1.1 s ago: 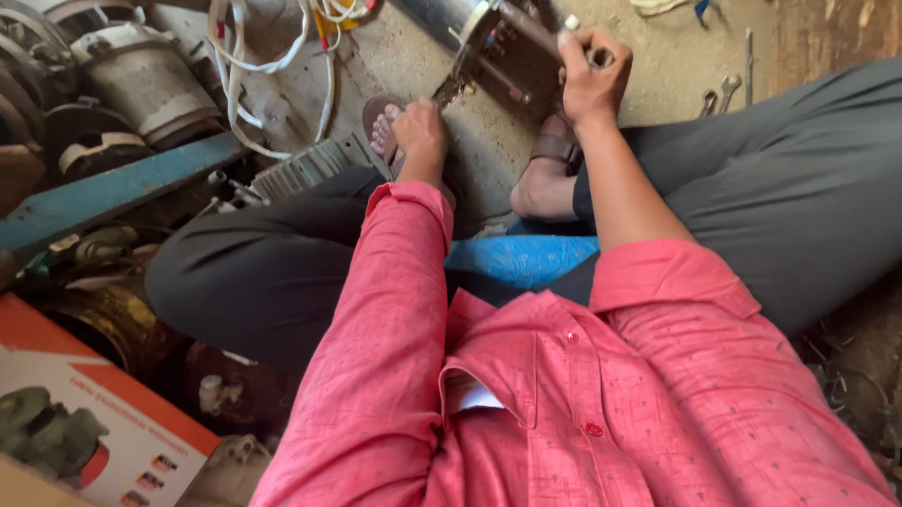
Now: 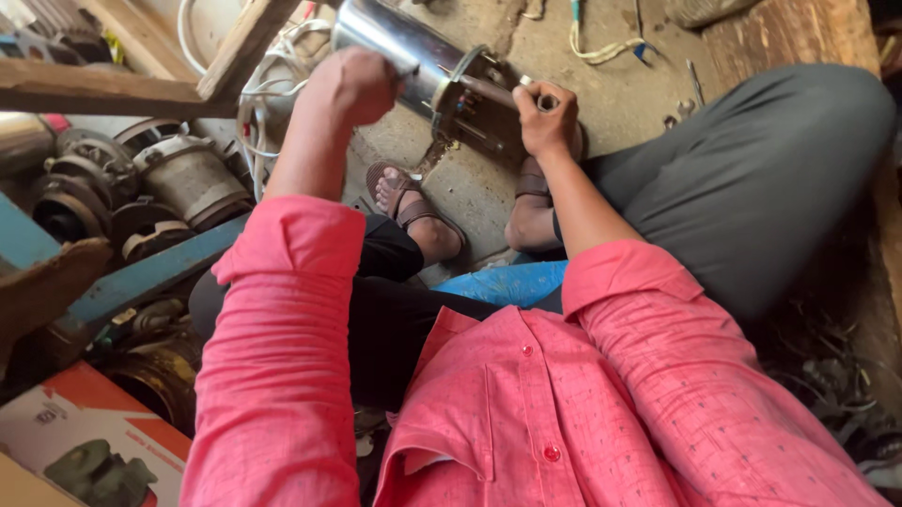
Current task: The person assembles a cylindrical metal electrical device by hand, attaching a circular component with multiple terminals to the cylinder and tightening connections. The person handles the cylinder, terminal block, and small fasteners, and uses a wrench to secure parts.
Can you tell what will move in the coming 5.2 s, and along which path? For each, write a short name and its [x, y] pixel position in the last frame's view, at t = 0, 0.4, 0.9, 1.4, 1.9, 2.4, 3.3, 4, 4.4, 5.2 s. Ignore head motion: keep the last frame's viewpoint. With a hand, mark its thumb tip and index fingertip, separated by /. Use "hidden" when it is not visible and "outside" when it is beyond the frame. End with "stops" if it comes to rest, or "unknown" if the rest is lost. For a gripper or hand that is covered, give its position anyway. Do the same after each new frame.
small metal wrench: [403, 76] [437, 71] [441, 71] [426, 88] [412, 103] [406, 113] hidden hidden hidden hidden
left hand: [409, 95]/[390, 74] [443, 71]/[426, 54] [453, 66]/[439, 55] [450, 73]/[439, 69] [436, 73]/[428, 77] [431, 71]/[432, 85] [436, 74]/[429, 101] [442, 83]/[444, 109] [433, 98]/[439, 112] [441, 110]/[444, 101]
right hand: [515, 80]/[519, 93] [513, 82]/[519, 93] [508, 86]/[516, 96] [508, 94]/[514, 103] [510, 83]/[516, 95] [509, 93]/[518, 112] [521, 98]/[529, 118] [527, 102]/[536, 122] [528, 102]/[536, 120] [531, 89]/[541, 104]

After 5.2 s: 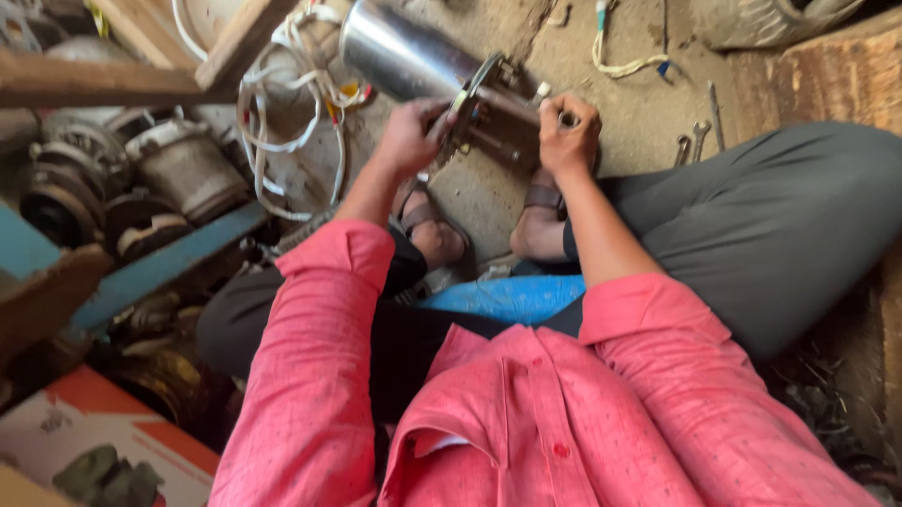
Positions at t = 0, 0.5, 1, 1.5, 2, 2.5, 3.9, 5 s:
steel cylinder device with flange, terminals and pipe: [461, 87] [470, 88] [476, 91] [476, 83] [476, 86] [480, 100] [475, 83] [462, 100]
small metal wrench: hidden [438, 164] hidden hidden hidden hidden [450, 140] [424, 102]
left hand: [452, 111]/[455, 100] [431, 110]/[438, 106] [446, 108]/[449, 102] [450, 99]/[445, 86] [454, 85]/[445, 93] [445, 85]/[444, 87] [456, 94]/[449, 115] [417, 109]/[413, 99]
right hand: [546, 96]/[554, 111] [563, 81]/[569, 87] [548, 120]/[557, 105] [515, 140]/[519, 117] [513, 142]/[513, 115] [503, 131]/[516, 126] [520, 137]/[525, 135] [503, 123]/[511, 121]

